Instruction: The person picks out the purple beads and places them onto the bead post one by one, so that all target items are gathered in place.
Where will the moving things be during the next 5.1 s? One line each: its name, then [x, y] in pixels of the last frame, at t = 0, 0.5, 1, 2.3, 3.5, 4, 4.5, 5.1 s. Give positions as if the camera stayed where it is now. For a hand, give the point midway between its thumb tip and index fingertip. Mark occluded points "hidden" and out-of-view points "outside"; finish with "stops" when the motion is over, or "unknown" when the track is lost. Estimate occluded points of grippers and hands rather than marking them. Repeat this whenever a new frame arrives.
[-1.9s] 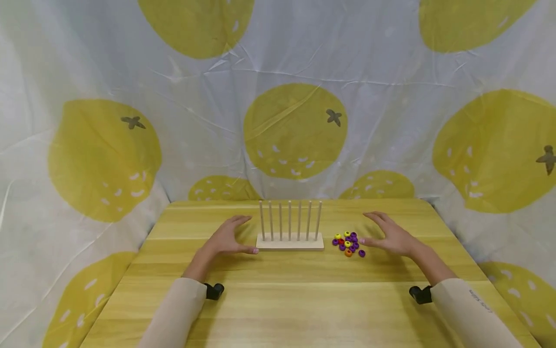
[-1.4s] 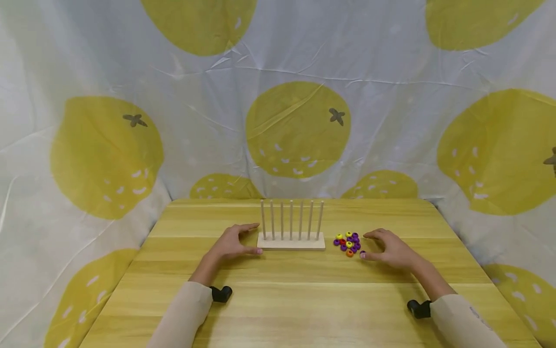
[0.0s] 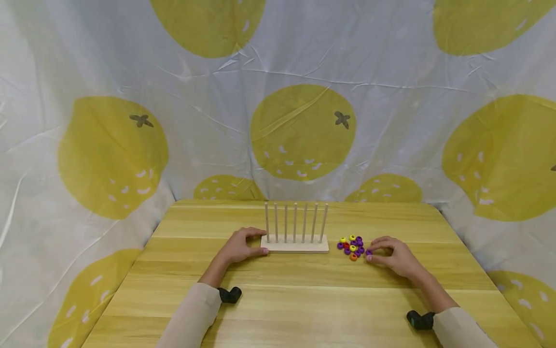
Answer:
purple bead: [369, 252] [365, 241] [352, 219] [296, 190] [265, 201] [268, 240] stops
right hand: [363, 256] [359, 243] [345, 222] [289, 193] [258, 205] [259, 206] [267, 203] [302, 201]

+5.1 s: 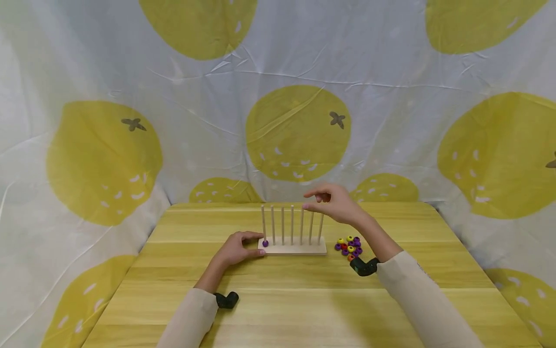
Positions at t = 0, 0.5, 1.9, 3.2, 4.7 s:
purple bead: [359, 250] [359, 250] [359, 250] [359, 250] [349, 214]
right hand: [298, 203] [329, 211] [359, 248] [355, 253] [344, 218]

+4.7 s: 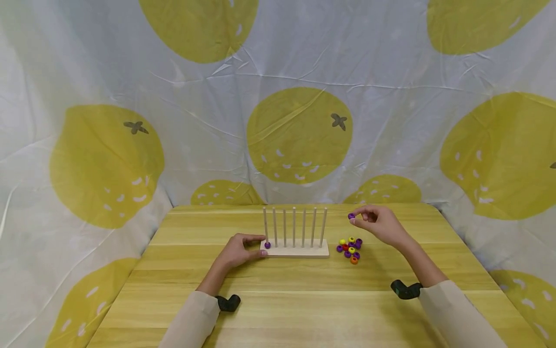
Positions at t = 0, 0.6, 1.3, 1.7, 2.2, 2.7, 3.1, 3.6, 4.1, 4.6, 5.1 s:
purple bead: [351, 216] [335, 202] [304, 196] [282, 197] [267, 202] [265, 204] [264, 207] [267, 242] stops
right hand: [346, 220] [330, 205] [298, 200] [276, 202] [260, 206] [257, 209] [258, 210] [260, 208] [275, 205] [300, 203] [328, 208]

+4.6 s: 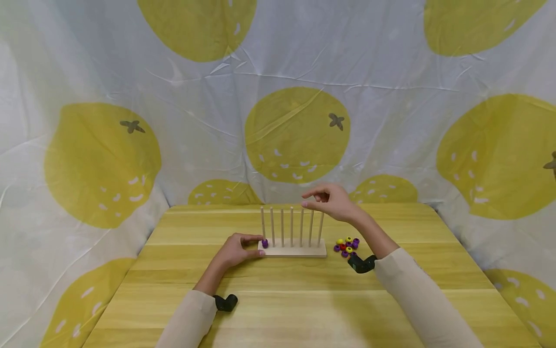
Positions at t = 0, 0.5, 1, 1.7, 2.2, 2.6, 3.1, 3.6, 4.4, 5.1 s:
purple bead: [356, 241] [356, 241] [356, 241] [356, 241] [356, 241] [356, 241] [357, 239] [356, 231] [347, 215] [327, 203]
right hand: [297, 202] [326, 208] [342, 222] [354, 233] [351, 240] [351, 242] [352, 241] [352, 235] [342, 219] [323, 208]

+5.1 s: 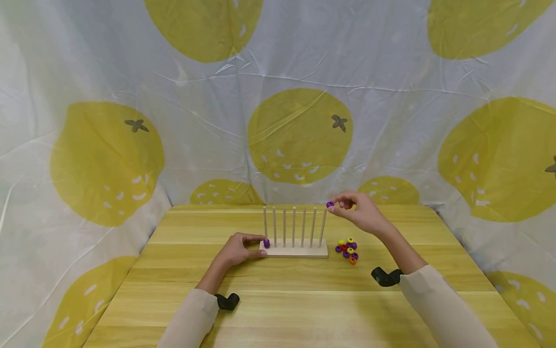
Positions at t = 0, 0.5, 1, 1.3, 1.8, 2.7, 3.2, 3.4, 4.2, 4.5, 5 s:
purple bead: [329, 204] [312, 199] [296, 200] [289, 200] [273, 202] [265, 204] [267, 239] stops
right hand: [325, 208] [307, 203] [291, 203] [282, 203] [266, 205] [258, 208] [259, 209] [260, 209] [293, 201] [308, 201] [329, 212]

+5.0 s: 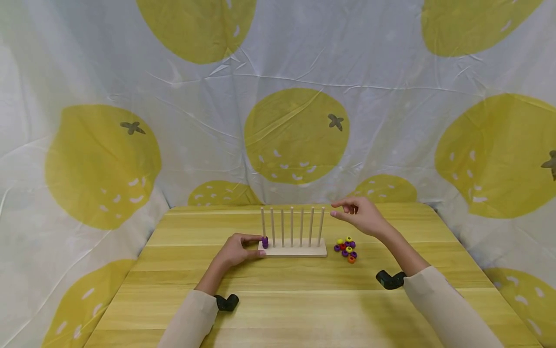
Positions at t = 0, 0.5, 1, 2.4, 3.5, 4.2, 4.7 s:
purple bead: [353, 245] [353, 245] [353, 245] [355, 244] [354, 227] [340, 204] [330, 194]
right hand: [326, 211] [339, 224] [347, 234] [350, 246] [348, 231] [335, 208] [325, 198]

